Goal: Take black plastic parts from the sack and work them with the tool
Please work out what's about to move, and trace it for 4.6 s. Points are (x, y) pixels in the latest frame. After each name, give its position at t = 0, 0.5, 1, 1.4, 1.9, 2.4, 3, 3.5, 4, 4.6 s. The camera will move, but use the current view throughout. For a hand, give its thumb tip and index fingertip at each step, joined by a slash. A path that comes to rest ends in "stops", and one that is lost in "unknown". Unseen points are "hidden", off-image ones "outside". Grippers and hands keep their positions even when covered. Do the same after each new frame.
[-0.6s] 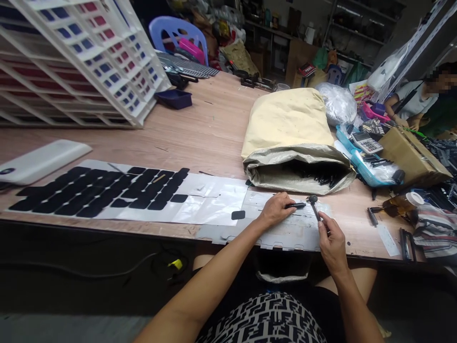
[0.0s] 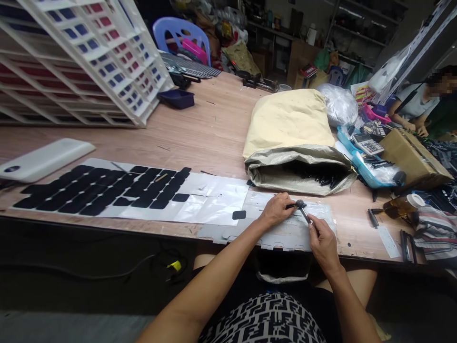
small metal hammer with black grip: (309, 221) (332, 213) (332, 214) (331, 215) (331, 215) (331, 216) (322, 222) (313, 223) (336, 215) (335, 216)
left hand: (296, 208)/(298, 205) (297, 211)/(298, 208) (285, 273)/(286, 268) (312, 184)/(307, 193) (302, 175)/(298, 180) (297, 211)/(296, 208) (297, 209)/(299, 205) (297, 208)/(300, 205) (297, 208)/(299, 205) (280, 278)/(285, 270)
right hand: (314, 224)/(309, 215) (329, 207)/(328, 199) (328, 209)/(327, 199) (327, 209)/(327, 200) (327, 210)/(326, 200) (329, 208)/(327, 200) (324, 224)/(319, 215) (317, 225)/(311, 215) (333, 208)/(331, 201) (332, 209)/(331, 201)

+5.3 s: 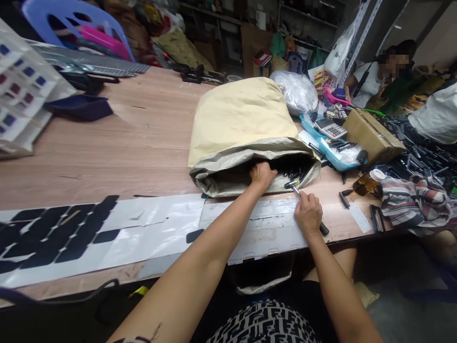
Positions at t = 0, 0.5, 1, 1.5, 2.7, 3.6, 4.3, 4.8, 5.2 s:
small metal hammer with black grip: (306, 206) (307, 206) (307, 205) (292, 215) (308, 207) (308, 206) (307, 205) (307, 206) (300, 207)
left hand: (274, 172)/(269, 172) (265, 202)/(267, 199) (268, 207)/(270, 203) (270, 206)/(273, 202) (273, 213)/(272, 211) (268, 280)/(277, 275) unknown
right hand: (302, 202)/(301, 193) (303, 201)/(301, 192) (305, 200)/(301, 192) (294, 219)/(289, 209) (303, 199)/(301, 192) (304, 200)/(302, 192) (303, 201)/(301, 193) (304, 200)/(302, 193) (300, 207)/(297, 199)

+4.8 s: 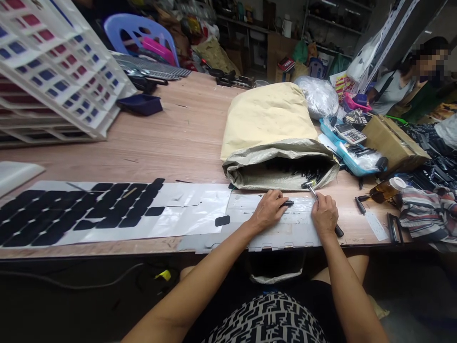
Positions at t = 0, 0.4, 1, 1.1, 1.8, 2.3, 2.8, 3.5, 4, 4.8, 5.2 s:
small metal hammer with black grip: (322, 208) (316, 208) (304, 215) (305, 216) (314, 207) (319, 215) (319, 215) (318, 213) (319, 215) (308, 217) (303, 216)
black plastic part: (286, 203) (285, 203) (284, 203) (284, 203) (284, 202) (295, 232) hidden hidden hidden hidden hidden
left hand: (287, 207)/(291, 202) (286, 205)/(289, 200) (285, 206)/(289, 201) (286, 206)/(289, 201) (285, 206)/(288, 196) (293, 236)/(299, 233) (279, 278)/(285, 264) (301, 174)/(298, 173) (285, 204)/(287, 201) stops
right hand: (319, 202)/(317, 195) (317, 208)/(314, 200) (307, 218)/(301, 209) (307, 218)/(301, 210) (314, 208)/(310, 200) (316, 208)/(313, 200) (315, 209)/(313, 201) (314, 209)/(312, 201) (315, 208)/(313, 201) (309, 218)/(305, 210) (305, 217)/(301, 209)

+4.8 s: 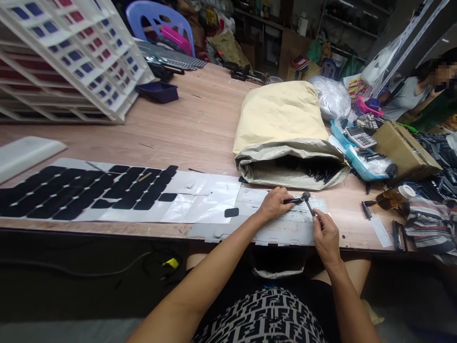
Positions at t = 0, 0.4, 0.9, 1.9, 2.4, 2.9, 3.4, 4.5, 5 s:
small metal hammer with black grip: (315, 216) (310, 216) (328, 210) (328, 212) (327, 211) (326, 212) (327, 213) (320, 203) (326, 206)
black plastic part: hidden hidden hidden hidden hidden (306, 175) (294, 201) (294, 199) (298, 196)
left hand: (293, 204)/(296, 199) (293, 204)/(295, 201) (294, 205)/(294, 202) (282, 265)/(286, 257) (312, 185)/(312, 180) (301, 181)/(305, 175) (293, 203)/(293, 200) (294, 204)/(295, 197) (295, 197)/(295, 201)
right hand: (317, 217)/(312, 210) (313, 216)/(308, 208) (324, 203)/(322, 197) (324, 205)/(322, 198) (323, 205)/(322, 198) (323, 206)/(322, 198) (325, 207)/(322, 200) (320, 203)/(317, 195) (322, 199)/(321, 192)

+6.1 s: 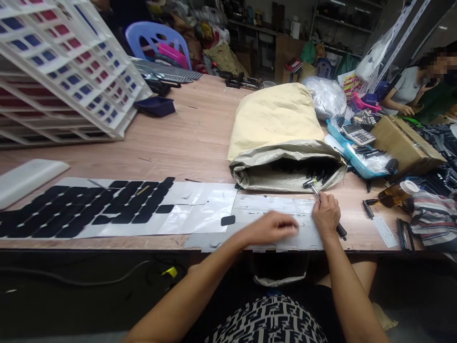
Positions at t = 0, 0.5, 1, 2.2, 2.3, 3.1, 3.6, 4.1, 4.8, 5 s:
small metal hammer with black grip: (326, 208) (324, 209) (325, 208) (326, 208) (326, 208) (313, 219) (315, 210) (329, 214) stops
right hand: (319, 201)/(319, 193) (320, 201)/(319, 194) (319, 201)/(319, 195) (320, 201)/(319, 194) (321, 201)/(319, 194) (314, 219)/(310, 212) (316, 213)/(313, 204) (324, 208)/(322, 200) stops

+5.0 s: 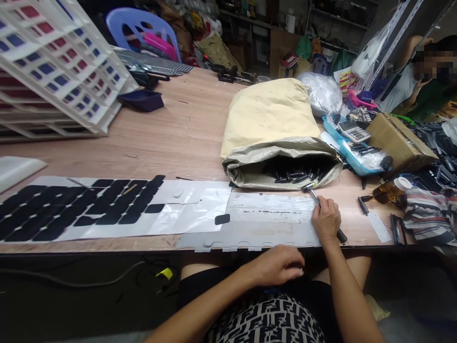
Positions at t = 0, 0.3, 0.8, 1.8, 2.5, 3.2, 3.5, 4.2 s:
small metal hammer with black grip: (324, 212) (324, 212) (324, 213) (307, 218) (321, 210) (326, 218) stops
black plastic part: hidden (283, 180) (285, 196) (285, 203) (286, 203) hidden hidden hidden
left hand: (300, 270)/(303, 267) (286, 183)/(287, 180) (284, 198)/(284, 197) (287, 205)/(289, 201) (287, 205)/(289, 201) (282, 270)/(288, 262) (284, 279)/(291, 269) (268, 171)/(266, 166)
right hand: (319, 205)/(318, 197) (319, 206)/(318, 198) (319, 206)/(318, 199) (311, 220)/(305, 212) (321, 209)/(318, 202) stops

